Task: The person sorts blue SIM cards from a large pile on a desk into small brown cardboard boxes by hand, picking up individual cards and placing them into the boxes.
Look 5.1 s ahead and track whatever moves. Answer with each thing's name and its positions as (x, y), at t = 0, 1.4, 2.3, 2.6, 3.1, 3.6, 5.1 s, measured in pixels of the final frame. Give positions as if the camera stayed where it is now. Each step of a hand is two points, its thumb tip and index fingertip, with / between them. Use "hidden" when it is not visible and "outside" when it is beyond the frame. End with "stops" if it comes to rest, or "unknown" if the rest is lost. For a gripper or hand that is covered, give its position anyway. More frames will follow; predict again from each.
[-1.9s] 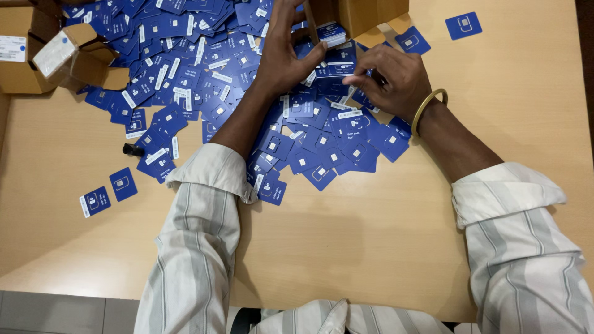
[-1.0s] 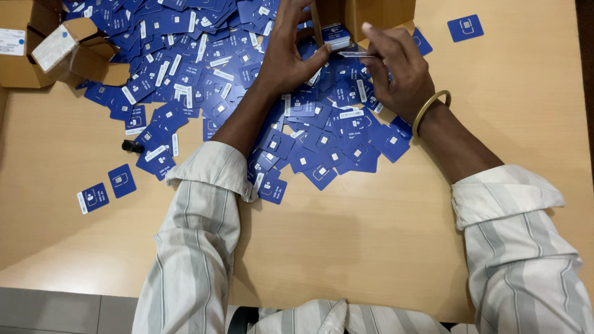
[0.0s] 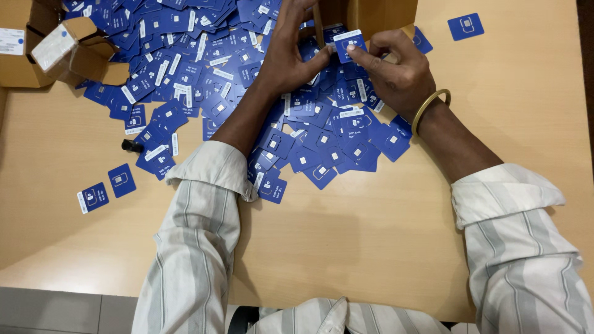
blue SIM card: (350, 46) (330, 26) hidden hidden hidden hidden hidden
blue SIM card: hidden (355, 64) (352, 46) (348, 48) (341, 38) (332, 28) hidden
blue SIM card: hidden hidden hidden hidden hidden (355, 69) (364, 42)
left hand: (330, 49)/outside (324, 39)/outside (328, 50)/outside (332, 52)/(330, 4) (328, 51)/(325, 5) (325, 43)/outside (326, 47)/outside
right hand: (364, 59)/(349, 53) (365, 81)/(363, 52) (360, 61)/(379, 34) (363, 49)/(370, 40) (359, 58)/(358, 40) (359, 86)/(359, 51) (372, 55)/(384, 33)

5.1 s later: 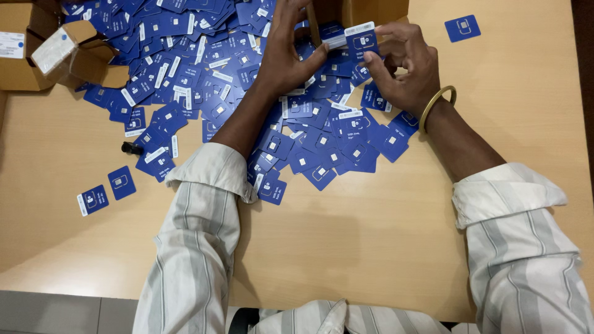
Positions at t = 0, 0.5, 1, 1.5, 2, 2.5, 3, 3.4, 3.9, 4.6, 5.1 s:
open brown cardboard box: (344, 18) (351, 23) (341, 18) (338, 12) (339, 12) (338, 13) (340, 14) (353, 20) (358, 21) (342, 11) (344, 11)
blue SIM card: (362, 42) (342, 52) (331, 30) hidden hidden hidden hidden hidden hidden hidden hidden
blue SIM card: hidden hidden hidden hidden (343, 91) (350, 93) (347, 85) (359, 53) (343, 43) (332, 28) hidden
blue SIM card: hidden hidden hidden hidden hidden hidden hidden hidden (345, 88) (351, 90) (352, 70)
left hand: (325, 47)/outside (332, 52)/(326, 1) (324, 44)/outside (323, 41)/outside (322, 42)/outside (322, 42)/outside (325, 41)/outside (331, 57)/(333, 8) (343, 59)/(332, 5) (332, 42)/outside (332, 45)/outside
right hand: (371, 54)/(382, 33) (353, 63)/(348, 43) (353, 81)/(346, 54) (350, 99)/(347, 76) (349, 105)/(336, 72) (342, 108)/(343, 87) (354, 107)/(339, 67) (354, 82)/(361, 49) (360, 70)/(360, 52) (350, 95)/(353, 76) (364, 70)/(372, 64)

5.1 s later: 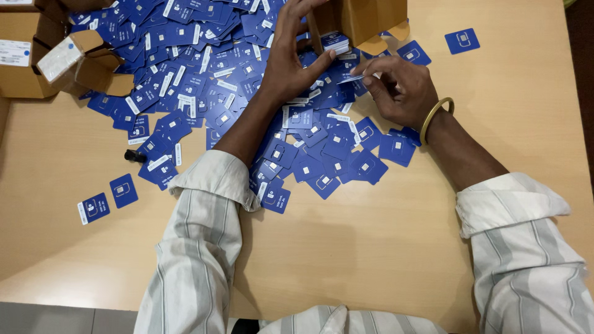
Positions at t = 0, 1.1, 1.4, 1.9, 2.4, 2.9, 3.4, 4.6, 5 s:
open brown cardboard box: (345, 21) (356, 27) (352, 25) (347, 24) (351, 23) (357, 30) (346, 25) (355, 29) (353, 29)
blue SIM card: (353, 79) (342, 54) (339, 45) (337, 40) hidden hidden hidden hidden hidden
blue SIM card: hidden hidden (347, 71) (347, 72) (354, 47) (341, 51) (337, 39) hidden hidden
blue SIM card: hidden hidden hidden hidden hidden hidden (327, 101) (353, 60) (343, 48)
left hand: (333, 54)/(318, 5) (339, 63)/(332, 15) (336, 59)/(324, 11) (333, 55)/(318, 3) (337, 60)/(328, 13) (337, 66)/(330, 17) (333, 53)/(313, 2) (337, 62)/(328, 14) (337, 60)/(325, 10)
right hand: (364, 79)/(372, 73) (362, 67)/(357, 62) (363, 71)/(363, 64) (351, 86)/(353, 64) (366, 65)/(362, 56) (358, 70)/(349, 50) (339, 120)/(332, 97) (362, 72)/(348, 64) (359, 66)/(354, 48)

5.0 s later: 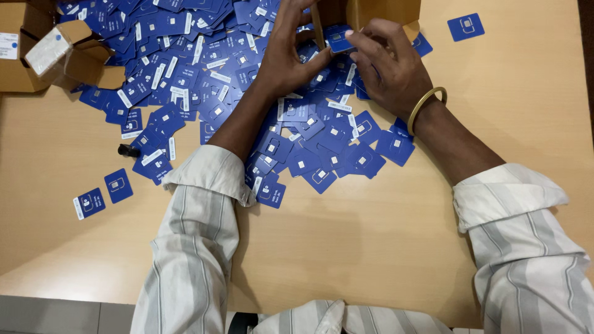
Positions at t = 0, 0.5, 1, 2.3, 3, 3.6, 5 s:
left hand: (333, 51)/outside (331, 50)/outside (328, 44)/outside (330, 55)/outside (329, 56)/outside (326, 58)/(332, 31) (328, 60)/(331, 30)
right hand: (356, 58)/(350, 38) (334, 95)/(328, 79) (352, 113)/(336, 81) (334, 106)/(329, 71) (335, 99)/(332, 89) (344, 86)/(338, 79) (361, 106)/(345, 75)

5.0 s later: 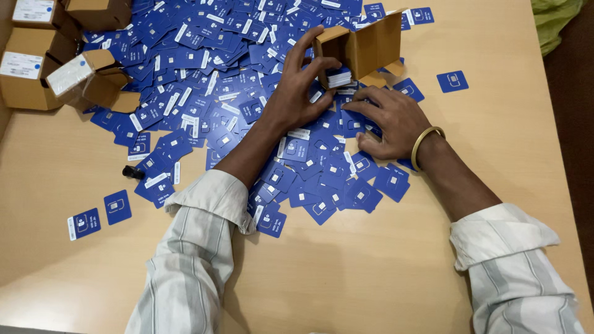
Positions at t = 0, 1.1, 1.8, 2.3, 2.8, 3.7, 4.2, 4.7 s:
open brown cardboard box: (350, 56) (353, 53) (349, 49) (363, 62) stops
blue SIM card: hidden (345, 102) (351, 107) (346, 84) (345, 79) hidden hidden hidden
blue SIM card: hidden hidden hidden (313, 135) (313, 135) (342, 101) (348, 85) (343, 78)
right hand: (362, 137)/(348, 109) (349, 123)/(343, 103) (349, 116)/(350, 105) (363, 94)/(360, 88) (333, 144)/(327, 123) (354, 106)/(363, 99) (357, 101)/(343, 94) (348, 108)/(348, 101)

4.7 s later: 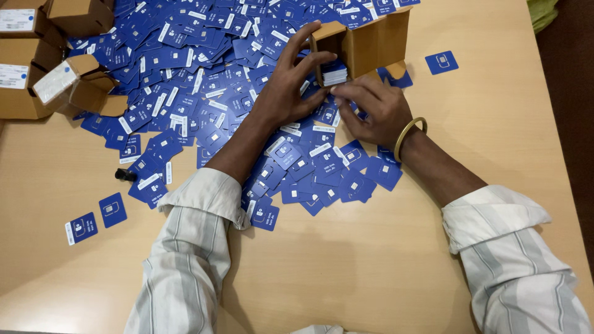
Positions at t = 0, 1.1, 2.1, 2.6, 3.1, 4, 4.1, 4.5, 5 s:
open brown cardboard box: (348, 52) (347, 48) (351, 49) (351, 54) (337, 38) stops
blue SIM card: hidden (328, 118) (344, 79) (335, 72) hidden hidden hidden hidden hidden
left hand: (328, 93)/(333, 58) (329, 89)/(332, 55) (329, 91)/(336, 54) (328, 95)/(336, 59) (324, 79)/(324, 38) stops
right hand: (340, 100)/(338, 92) (322, 143)/(328, 103) (350, 88)/(355, 89) (331, 108)/(333, 97) (323, 134)/(329, 103) (325, 140)/(329, 116) (322, 137)/(327, 109) (322, 151)/(323, 123) (323, 162)/(326, 130)

